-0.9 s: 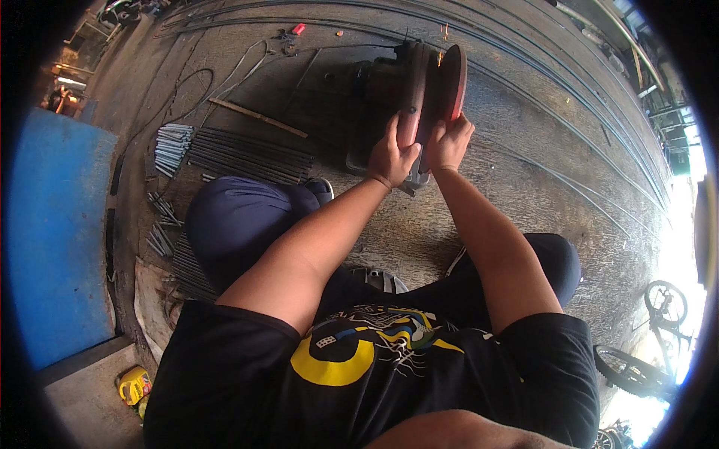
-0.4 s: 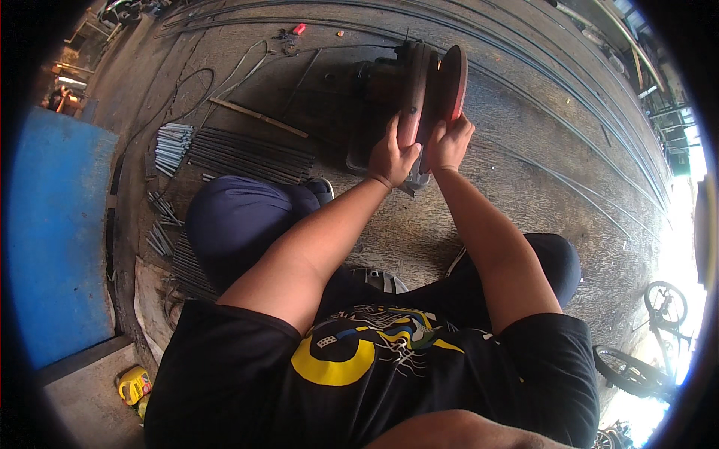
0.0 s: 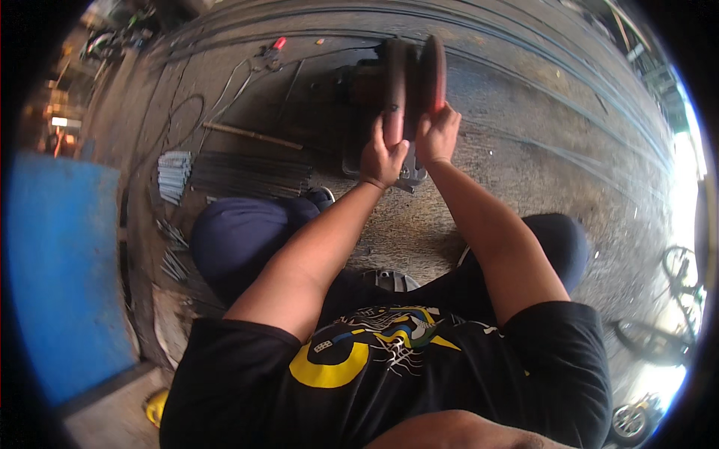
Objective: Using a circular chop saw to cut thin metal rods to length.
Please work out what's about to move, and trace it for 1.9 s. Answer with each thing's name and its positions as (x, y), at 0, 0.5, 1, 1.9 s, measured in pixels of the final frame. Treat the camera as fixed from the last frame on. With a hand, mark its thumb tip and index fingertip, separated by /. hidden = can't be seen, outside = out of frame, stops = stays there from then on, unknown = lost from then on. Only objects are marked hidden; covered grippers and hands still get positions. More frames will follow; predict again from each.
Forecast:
red chop saw head with handle: (417, 81) (413, 97) (415, 95) (419, 90)
left hand: (406, 143)/(382, 114) (390, 148)/(369, 118) (394, 154)/(371, 120) (393, 136)/(376, 104)
right hand: (425, 115)/(443, 103) (486, 112)/(494, 121) (478, 136)/(478, 138) (482, 139)/(485, 139)

